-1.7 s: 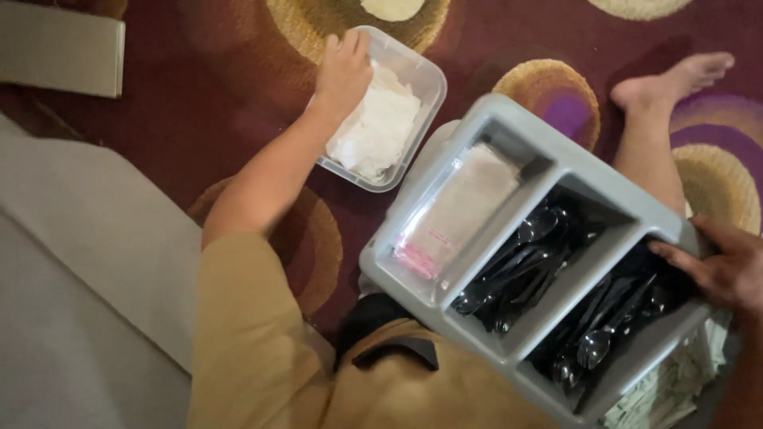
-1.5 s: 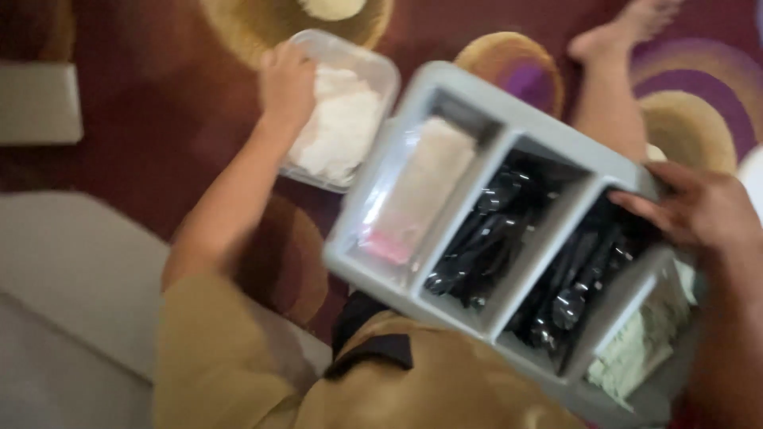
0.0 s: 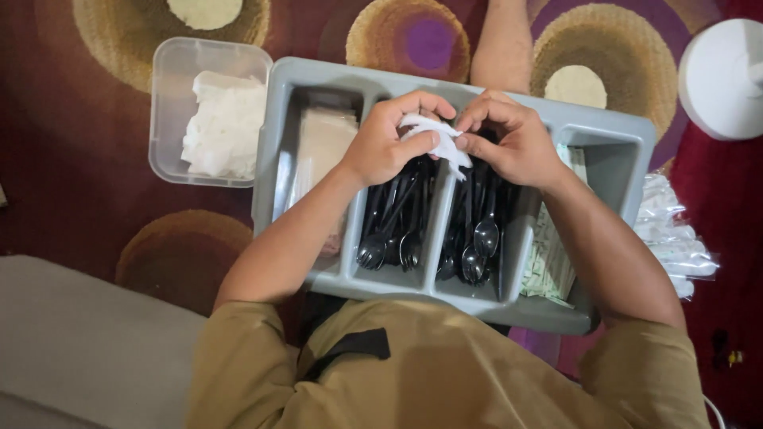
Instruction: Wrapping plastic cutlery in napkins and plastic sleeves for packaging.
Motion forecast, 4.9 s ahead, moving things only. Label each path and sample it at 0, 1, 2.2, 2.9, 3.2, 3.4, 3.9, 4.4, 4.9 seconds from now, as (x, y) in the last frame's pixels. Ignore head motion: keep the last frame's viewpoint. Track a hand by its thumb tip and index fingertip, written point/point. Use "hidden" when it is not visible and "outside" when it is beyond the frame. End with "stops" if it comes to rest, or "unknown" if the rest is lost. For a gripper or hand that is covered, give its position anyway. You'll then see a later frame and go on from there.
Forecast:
white paper napkin: (439, 139) (450, 104) (452, 93) (534, 115) (559, 112) (569, 110) (571, 85) (533, 77) (522, 84)
black plastic fork: hidden hidden hidden hidden hidden hidden (478, 175) (495, 138) (492, 148)
left hand: (438, 136)/(449, 115) (397, 91)/(396, 90) (430, 98)/(426, 102) (481, 170)/(473, 168) (494, 195)/(500, 201) (493, 193)/(494, 202) (493, 184)/(486, 161) (489, 163)/(485, 142) (493, 174)/(473, 95)
right hand: (455, 143)/(457, 128) (505, 97)/(516, 96) (514, 131)/(510, 118) (576, 66)/(591, 55) unknown

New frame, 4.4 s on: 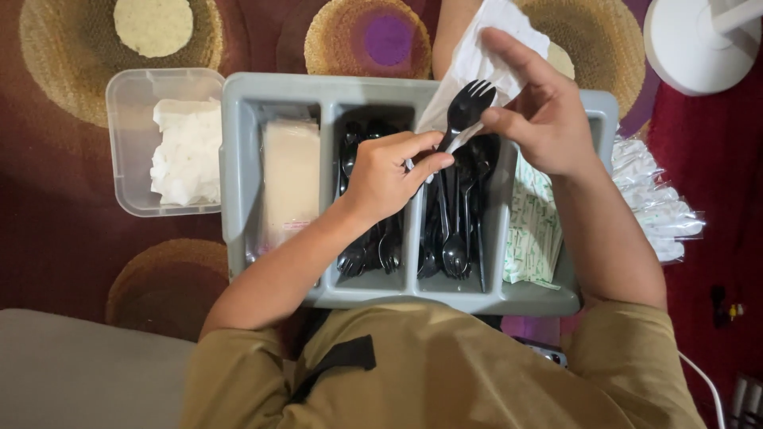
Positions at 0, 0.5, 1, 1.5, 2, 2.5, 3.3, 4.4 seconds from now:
white paper napkin: (477, 69) (468, 77) (476, 83) (466, 99) (427, 99) (423, 88) (416, 93) (406, 109)
black plastic fork: (451, 135) (448, 145) (442, 142) (440, 144) (418, 157) (413, 146) stops
left hand: (448, 161)/(441, 139) (452, 172)/(422, 94) (439, 164)/(436, 154) (438, 169)/(433, 156) (429, 140)/(421, 123) (421, 130)/(411, 117) (420, 130)/(407, 114) (387, 105)/(382, 96)
right hand: (481, 111)/(493, 38) (463, 109)/(479, 47) (460, 106)/(478, 46) (454, 143)/(452, 92) (429, 167)/(411, 135) (441, 153)/(432, 90) (429, 159)/(409, 112) (411, 158)/(399, 129)

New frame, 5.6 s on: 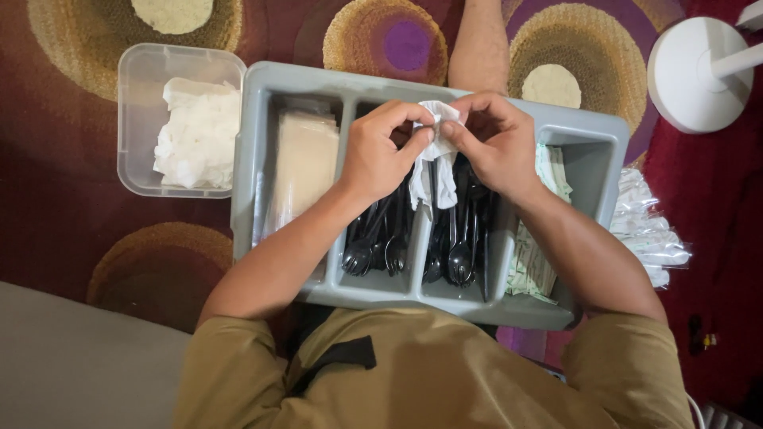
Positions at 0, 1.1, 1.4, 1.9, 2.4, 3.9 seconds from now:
white paper napkin: (435, 143) (445, 115) (457, 98) (455, 87) (465, 87) (474, 81)
black plastic fork: (434, 164) (448, 138) (459, 122) (462, 104) (471, 98) (467, 99)
left hand: (427, 127)/(431, 119) (438, 137)/(429, 114) (437, 135)/(437, 127) (451, 140)/(445, 140) (459, 151)/(439, 131) (447, 126)/(450, 166)
right hand: (441, 126)/(450, 109) (446, 134)/(454, 86) (456, 117)/(472, 68) (454, 120)/(463, 68) (456, 118)/(476, 60) (459, 121)/(497, 51)

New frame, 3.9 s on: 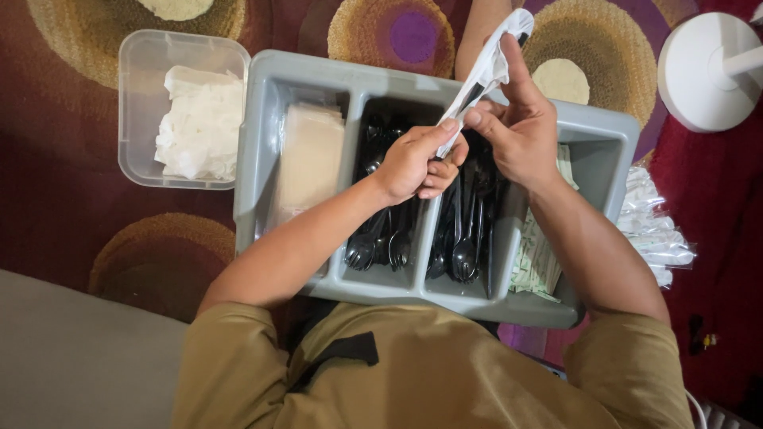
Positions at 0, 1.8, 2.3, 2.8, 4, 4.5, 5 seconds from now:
white paper napkin: (484, 74) hidden hidden (588, 75) (525, 82) (584, 86) (476, 80)
black plastic fork: (476, 93) hidden hidden hidden (522, 92) (574, 90) (479, 94)
green and white toothpick packet: hidden (557, 188) (552, 190) (577, 95) (511, 88) (579, 86) (471, 109)
left hand: (455, 120)/(457, 162) (549, 171)/(563, 180) (543, 165)/(540, 169) (572, 91)/(571, 89) (514, 92)/(509, 84) (546, 159)/(537, 159) (206, 49)/(189, 51)

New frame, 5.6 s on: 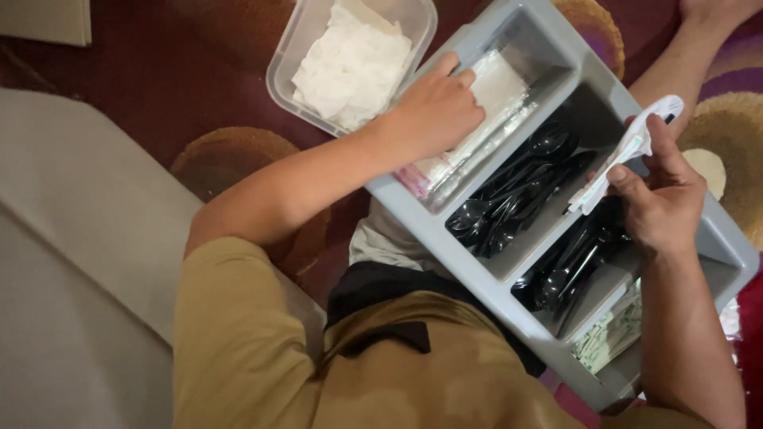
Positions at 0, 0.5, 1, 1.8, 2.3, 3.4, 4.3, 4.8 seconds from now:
white paper napkin: (629, 143) (633, 141) (727, 155) (678, 153) (613, 180) (610, 166) (611, 157) (612, 146)
black plastic fork: (624, 157) (624, 155) (714, 165) (664, 164) (611, 189) (608, 177) (610, 168) (611, 158)
green and white toothpick packet: (612, 170) (611, 165) (693, 175) (646, 176) (602, 207) (606, 186) (607, 181) (606, 177)
clear plastic sleeve: (467, 119) (478, 113) (665, 117) (648, 150) (592, 87) (603, 91) (628, 97) (622, 111)
left hand: (456, 122)/(450, 127) (497, 88)/(495, 98) (649, 139)/(705, 71) (634, 174)/(617, 179) (606, 82)/(601, 76) (613, 129)/(618, 112) (605, 156)/(612, 129) (614, 169)/(614, 144)
right hand: (614, 171)/(651, 123) (615, 171)/(654, 124) (686, 184)/outside (638, 182)/(709, 136) (599, 210)/(624, 156) (593, 195)/(641, 166) (601, 193)/(731, 129) (603, 183)/(739, 135)

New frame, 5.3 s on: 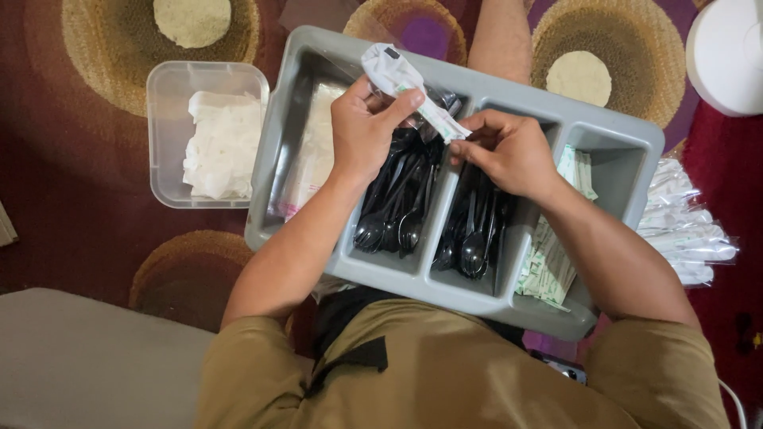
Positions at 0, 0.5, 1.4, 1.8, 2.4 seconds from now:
white paper napkin: (408, 86) (414, 73) (400, 67) (421, 79) (557, 59)
black plastic fork: (417, 93) (420, 79) (406, 74) (425, 87) (556, 64)
green and white toothpick packet: (433, 111) (434, 97) (419, 94) (430, 109) (542, 80)
clear plastic sleeve: (399, 77) (411, 74) (410, 80) (431, 97) (549, 72)
left hand: (419, 96)/(412, 84) (441, 108)/(422, 99) (449, 116)/(437, 117) (451, 141)/(438, 136) (452, 170)/(449, 175)
right hand: (453, 147)/(456, 139) (454, 135)/(461, 124) (446, 143)/(457, 114) (499, 153)/(492, 93) (575, 65)/(562, 30)

